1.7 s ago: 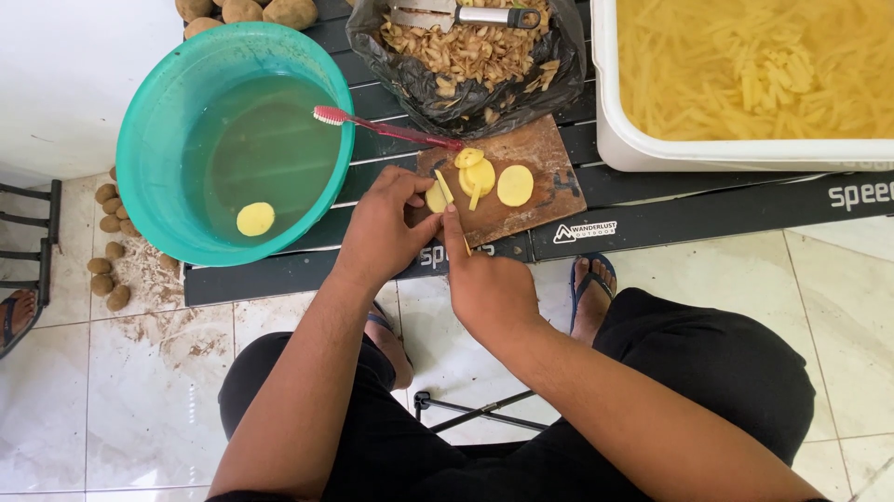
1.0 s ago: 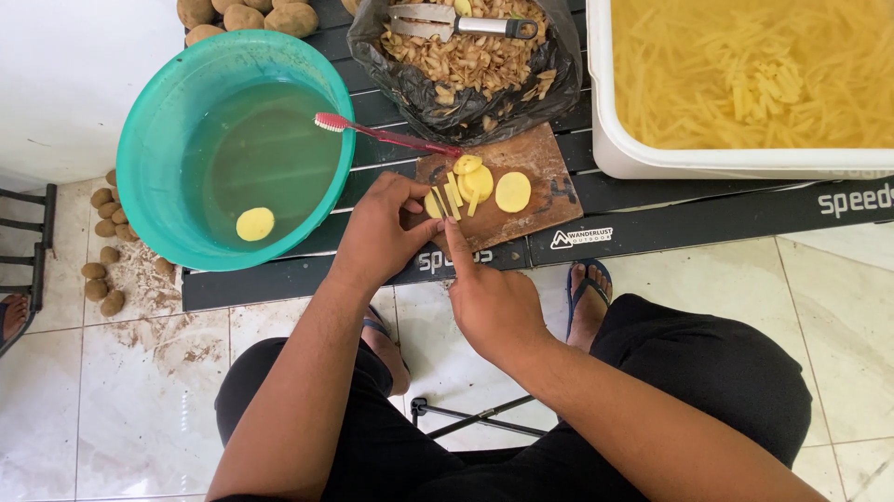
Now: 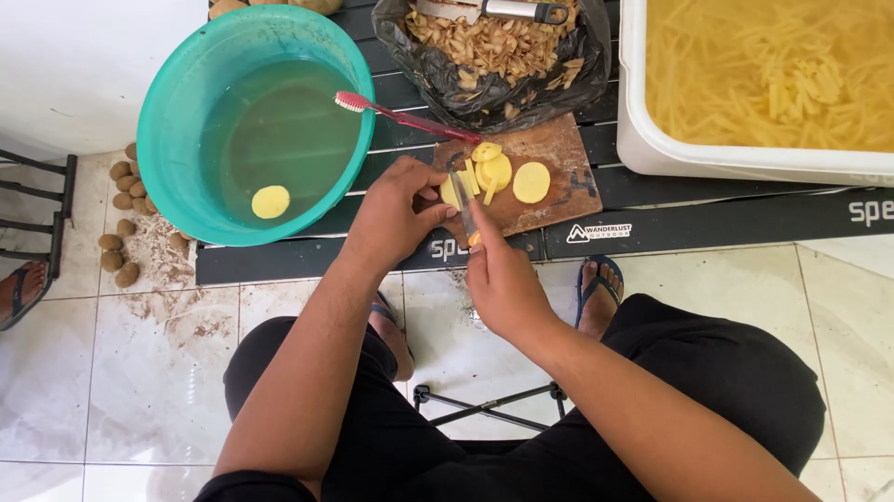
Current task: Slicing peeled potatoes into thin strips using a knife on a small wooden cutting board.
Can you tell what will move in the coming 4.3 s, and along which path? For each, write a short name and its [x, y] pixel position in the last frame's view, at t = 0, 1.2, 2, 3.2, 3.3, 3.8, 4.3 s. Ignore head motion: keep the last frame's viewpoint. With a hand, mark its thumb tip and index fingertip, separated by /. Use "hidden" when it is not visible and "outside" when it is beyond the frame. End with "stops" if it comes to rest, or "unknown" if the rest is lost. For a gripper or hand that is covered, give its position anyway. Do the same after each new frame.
small knife with orange handle: [465, 206] [460, 196] [457, 201] [466, 203] [472, 202] [559, 152] [564, 136]
large round potato slice: [531, 183] [531, 183] [531, 183] [531, 183] [531, 183] [531, 183] [465, 170]
left hand: [450, 215]/[444, 181] [450, 212]/[444, 182] [446, 207]/[442, 183] [449, 208]/[448, 181] [454, 206]/[451, 180] [514, 207]/[518, 172] [472, 200]/[472, 144]
right hand: [477, 254]/[472, 200] [472, 257]/[475, 197] [467, 267]/[461, 203] [486, 252]/[477, 203] [493, 247]/[481, 196] [574, 186]/[569, 140] [571, 178]/[569, 119]

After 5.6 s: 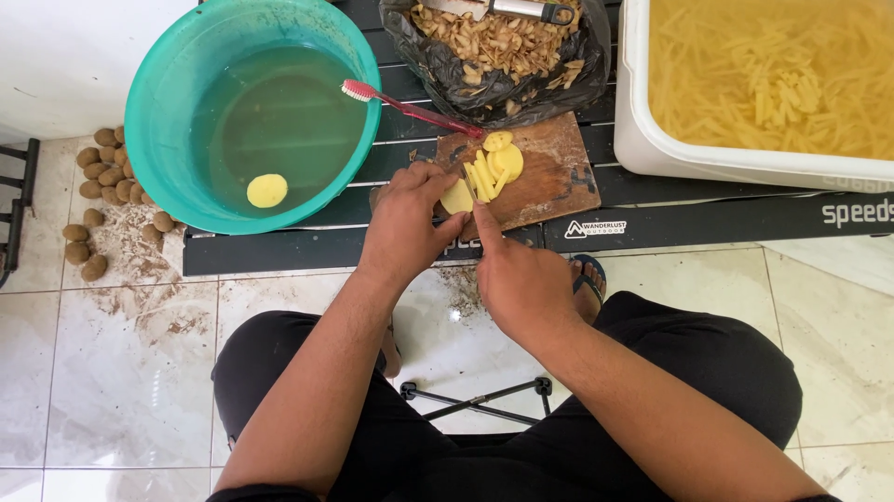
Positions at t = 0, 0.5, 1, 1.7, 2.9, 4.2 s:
small knife with orange handle: [474, 199] [470, 204] [473, 196] [465, 197] [460, 192] [456, 192]
right hand: [491, 257]/[483, 200] [485, 270]/[477, 212] [485, 260]/[484, 201] [472, 255]/[473, 199] [471, 257]/[469, 199] [469, 255]/[464, 197]

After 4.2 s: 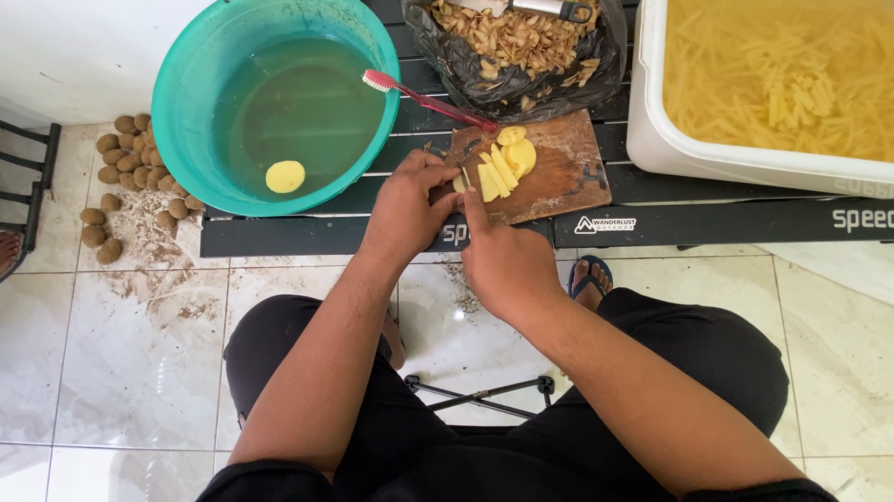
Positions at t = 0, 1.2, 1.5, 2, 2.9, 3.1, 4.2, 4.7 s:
small knife with orange handle: [467, 183] [463, 187] [460, 184] [481, 197] [576, 160] [485, 185] [476, 192] [466, 194]
small potato end piece: [511, 135] [511, 135] [511, 135] [511, 135] [520, 105] [446, 141] [458, 188] [455, 189]
left hand: [459, 201]/[457, 173] [453, 197]/[454, 177] [453, 195]/[456, 178] [458, 195]/[457, 174] [506, 107]/[507, 108] [432, 145]/[436, 137] [448, 206]/[448, 184] [455, 203]/[450, 186]
right hand: [477, 245]/[474, 189] [476, 247]/[473, 192] [469, 249]/[469, 193] [499, 255]/[493, 201] [587, 207]/[574, 148] [513, 245]/[495, 196] [496, 249]/[488, 196] [480, 248]/[475, 198]

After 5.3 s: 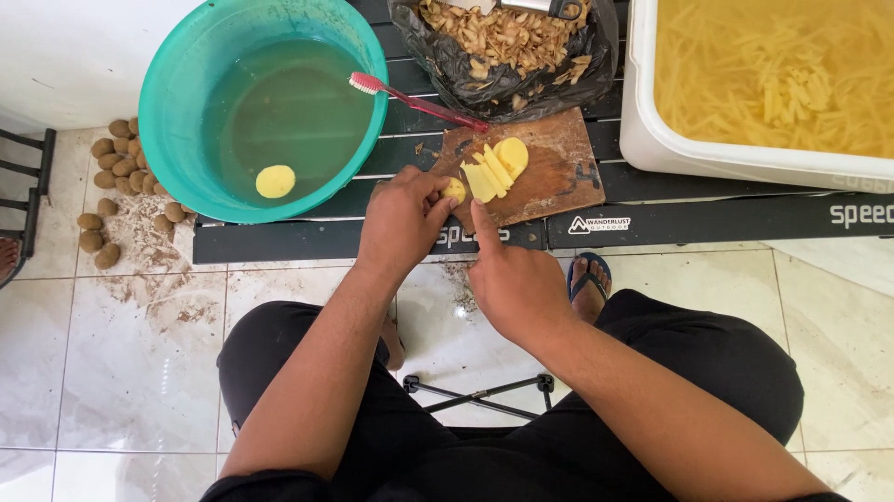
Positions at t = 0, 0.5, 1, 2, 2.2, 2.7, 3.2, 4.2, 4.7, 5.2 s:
right hand: [483, 260]/[480, 199] [472, 266]/[471, 205] [472, 268]/[472, 206] [471, 267]/[469, 205] [469, 269]/[463, 206] [473, 260]/[473, 201] [469, 266]/[466, 205] [474, 260]/[470, 202] [471, 266]/[466, 207] [477, 253]/[472, 201]

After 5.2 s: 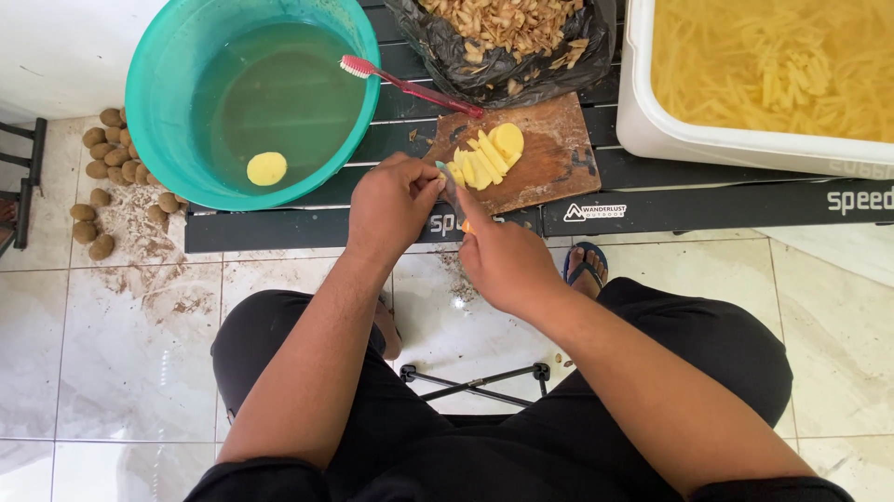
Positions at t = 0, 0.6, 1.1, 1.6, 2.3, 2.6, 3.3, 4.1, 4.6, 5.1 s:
small knife with orange handle: [453, 191] [545, 168] [588, 154] [574, 150] [470, 182] [474, 180] [481, 177] [474, 168] [468, 172] [475, 171]
round potato slice: [508, 139] [508, 139] [515, 120] [523, 98] [442, 167] [440, 171] [426, 184] [456, 164] stops
pile of potato strips: [479, 160] [479, 160] [479, 160] [479, 160] [479, 160] [479, 160] [505, 155] stops
left hand: [434, 190]/[436, 178] [476, 161]/[475, 148] [535, 130]/[528, 115] [523, 85]/[515, 78] [446, 166]/[439, 135] [432, 197]/[438, 156] [422, 203]/[426, 168] [461, 187]/[453, 153] [455, 183]/[452, 155] [453, 184]/[450, 156]
right hand: [471, 240]/[466, 187] [567, 217]/[543, 155] [605, 198]/[595, 152] [587, 191]/[582, 137] [494, 239]/[484, 192] [498, 236]/[489, 187] [500, 233]/[494, 184] [492, 228]/[486, 176] [478, 237]/[475, 181] [491, 235]/[490, 180]

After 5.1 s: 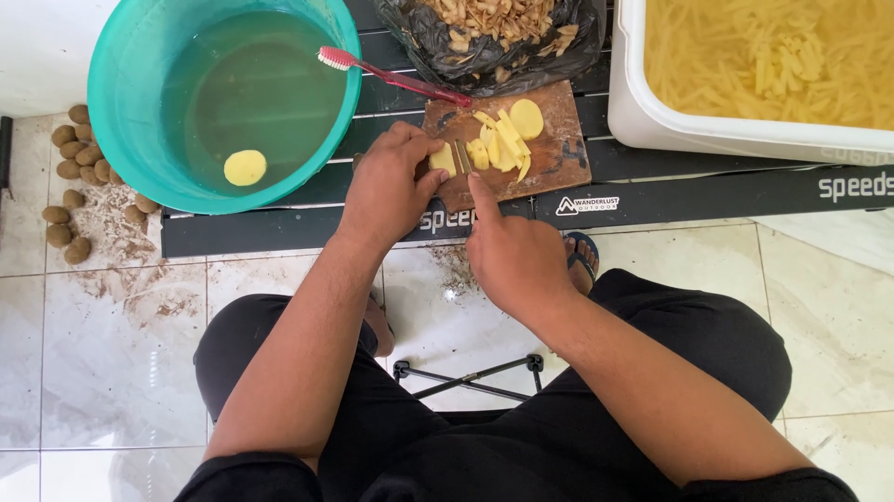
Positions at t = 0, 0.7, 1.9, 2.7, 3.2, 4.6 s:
small knife with orange handle: [465, 163] [453, 163] [451, 162] [450, 169] [448, 169] [457, 178]
right hand: [483, 229]/[481, 173] [462, 225]/[459, 170] [463, 228]/[463, 176] [466, 239]/[464, 184] [460, 233]/[460, 178] [478, 239]/[473, 187]

